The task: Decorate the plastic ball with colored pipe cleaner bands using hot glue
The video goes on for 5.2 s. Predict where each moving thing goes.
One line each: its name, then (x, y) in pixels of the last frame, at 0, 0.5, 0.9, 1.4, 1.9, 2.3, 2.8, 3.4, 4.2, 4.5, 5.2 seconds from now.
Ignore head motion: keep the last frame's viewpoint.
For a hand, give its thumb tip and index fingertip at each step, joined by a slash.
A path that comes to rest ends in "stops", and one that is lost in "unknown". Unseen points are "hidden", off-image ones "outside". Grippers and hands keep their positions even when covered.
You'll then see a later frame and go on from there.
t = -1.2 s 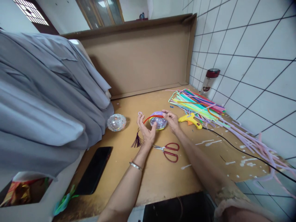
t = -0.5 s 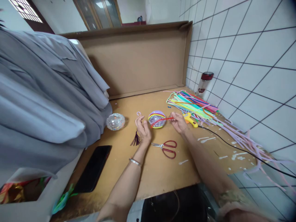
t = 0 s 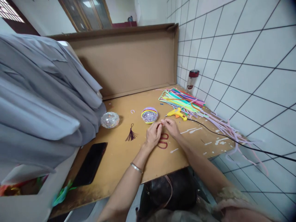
red pipe cleaner: (160, 124) (159, 127) (156, 127) (152, 127) (152, 129) (156, 132) (156, 131) (152, 129) (145, 129) (140, 128) (140, 129)
left hand: (160, 125)/(162, 125) (159, 128)/(160, 129) (158, 127)/(159, 127) (155, 124)/(156, 126) (157, 122)/(156, 125) (161, 124)/(159, 127) (161, 125)/(159, 127) (159, 124)/(158, 125) (145, 118)/(145, 124) (134, 117)/(138, 122) (135, 121)/(134, 125)
right hand: (161, 120)/(165, 127) (161, 119)/(166, 127) (166, 116)/(168, 123) (175, 116)/(182, 113) (168, 115)/(167, 116) (159, 121)/(160, 123) (160, 120)/(160, 122) (158, 123)/(159, 122) (156, 125)/(156, 126) (149, 135)/(153, 138) (144, 140)/(148, 146)

